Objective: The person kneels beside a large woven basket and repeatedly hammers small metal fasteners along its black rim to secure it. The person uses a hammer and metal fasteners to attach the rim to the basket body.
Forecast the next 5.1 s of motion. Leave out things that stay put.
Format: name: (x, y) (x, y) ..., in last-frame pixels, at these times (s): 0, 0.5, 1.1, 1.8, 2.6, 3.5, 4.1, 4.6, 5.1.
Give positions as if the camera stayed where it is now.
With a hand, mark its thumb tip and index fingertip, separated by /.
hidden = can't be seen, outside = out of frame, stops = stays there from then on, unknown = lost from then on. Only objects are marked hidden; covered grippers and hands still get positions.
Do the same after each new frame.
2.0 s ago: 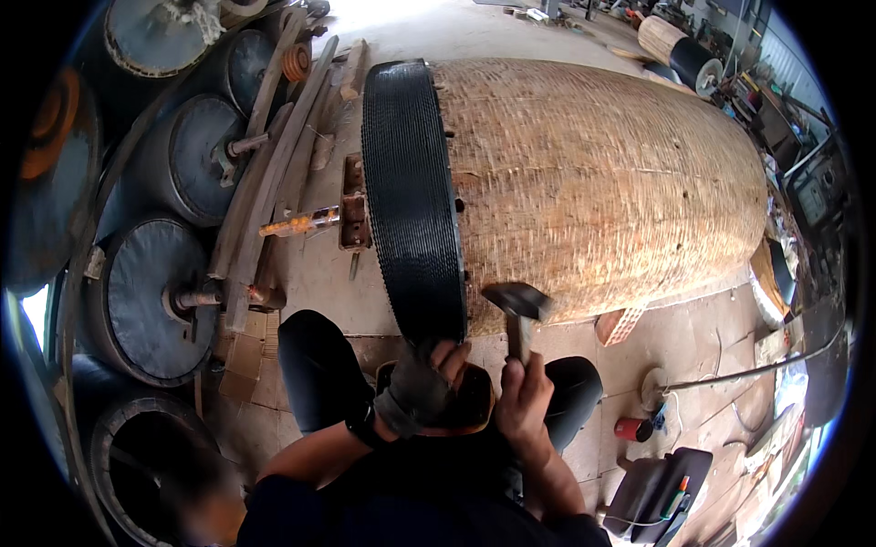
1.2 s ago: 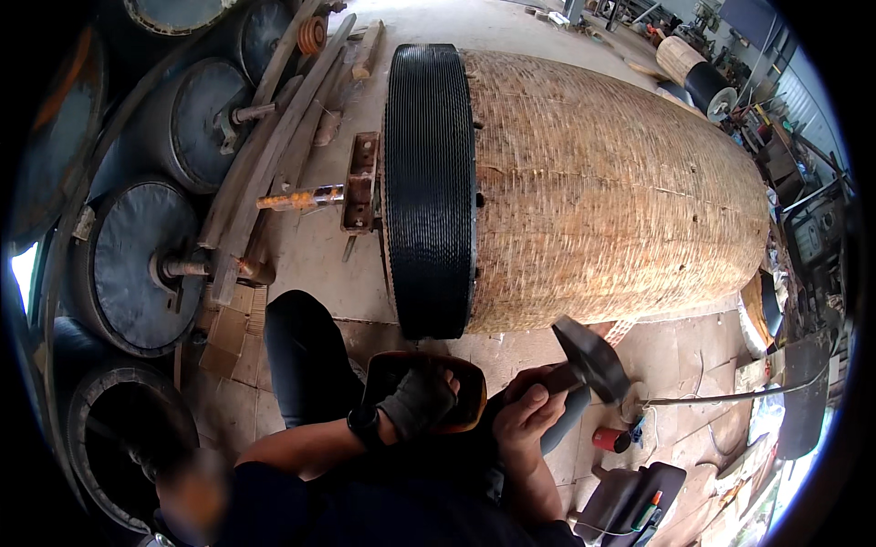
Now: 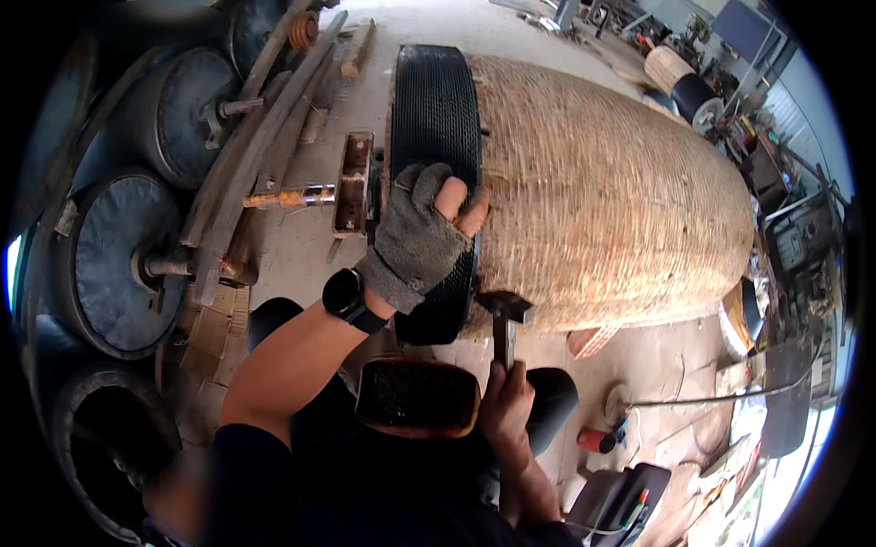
hammer with dark steel head: (504, 325) (541, 368) (499, 319) (519, 316) (498, 339) (485, 320) (490, 315) (553, 392) (495, 322)
large woven barrel-shaped basket with black rim: (575, 191) (575, 191) (575, 191) (573, 214) (577, 225) stops
left hand: (465, 204)/(488, 183) (468, 187)/(493, 169) (455, 169)/(480, 154) (446, 154)/(470, 140) (451, 302)/(473, 279) (458, 302)/(468, 249) (433, 408)/(424, 402) (437, 403)/(430, 396) (443, 402)/(449, 379)
right hand: (497, 364)/(501, 366) (507, 381)/(509, 383) (489, 360)/(500, 352) (502, 360)/(508, 355) (486, 380)/(499, 375) (483, 366)/(492, 365) (482, 361)/(491, 358) (510, 393)/(505, 388) (495, 370)/(499, 373)

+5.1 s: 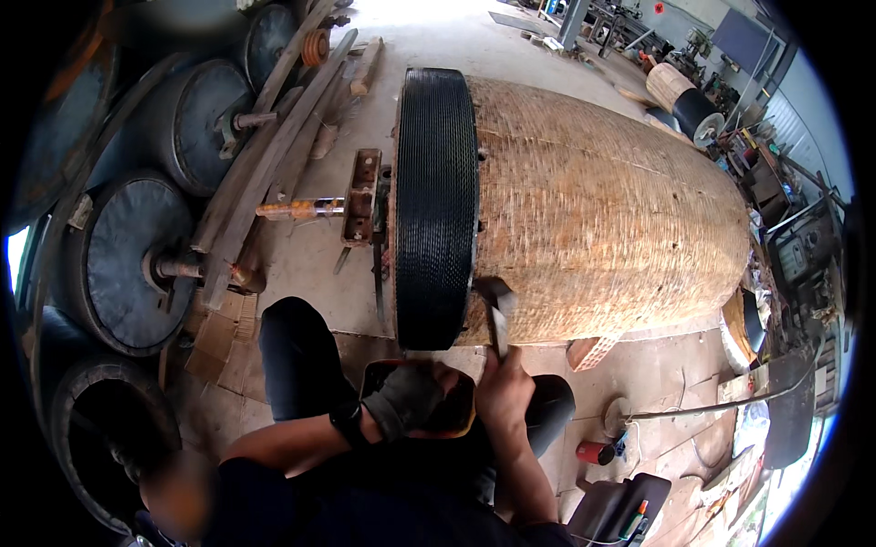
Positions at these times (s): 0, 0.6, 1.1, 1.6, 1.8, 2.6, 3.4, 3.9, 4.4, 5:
hammer with dark steel head: (497, 315) (537, 363) (509, 326) (506, 347) (505, 341) (505, 327) (513, 322) (523, 326) (600, 403) (526, 331)
large woven barrel-shaped basket with black rim: (576, 211) (571, 205) (554, 219) (572, 236) stops
left hand: (445, 395)/(451, 372) (460, 211)/(479, 192) (457, 181)/(472, 169) (448, 173)/(464, 154) (453, 291)/(482, 269) (467, 299)/(483, 255) (460, 391)/(472, 367) (451, 422)/(444, 415) (451, 425)/(450, 415) (465, 247)/(484, 228)
right hand: (498, 362)/(501, 365) (499, 362)/(505, 361) (494, 357)/(504, 355) (496, 373)/(510, 364) (493, 379)/(506, 368) (497, 370)/(507, 360) (512, 373)/(512, 373) (517, 371)/(509, 376) (535, 382)/(520, 377) (512, 371)/(508, 379)

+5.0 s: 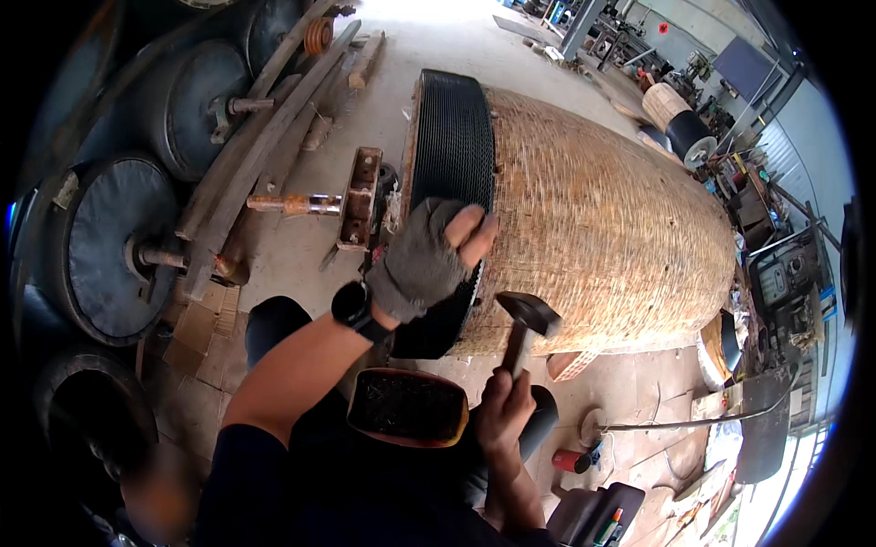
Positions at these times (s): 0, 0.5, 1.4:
hammer with dark steel head: (523, 331) (522, 335) (497, 340)
large woven barrel-shaped basket with black rim: (575, 222) (573, 226) (578, 276)
left hand: (471, 238)/(496, 218) (472, 215)/(486, 199) (459, 306)/(477, 276)
right hand: (507, 372)/(501, 380) (500, 365)/(504, 368) (483, 380)/(495, 378)

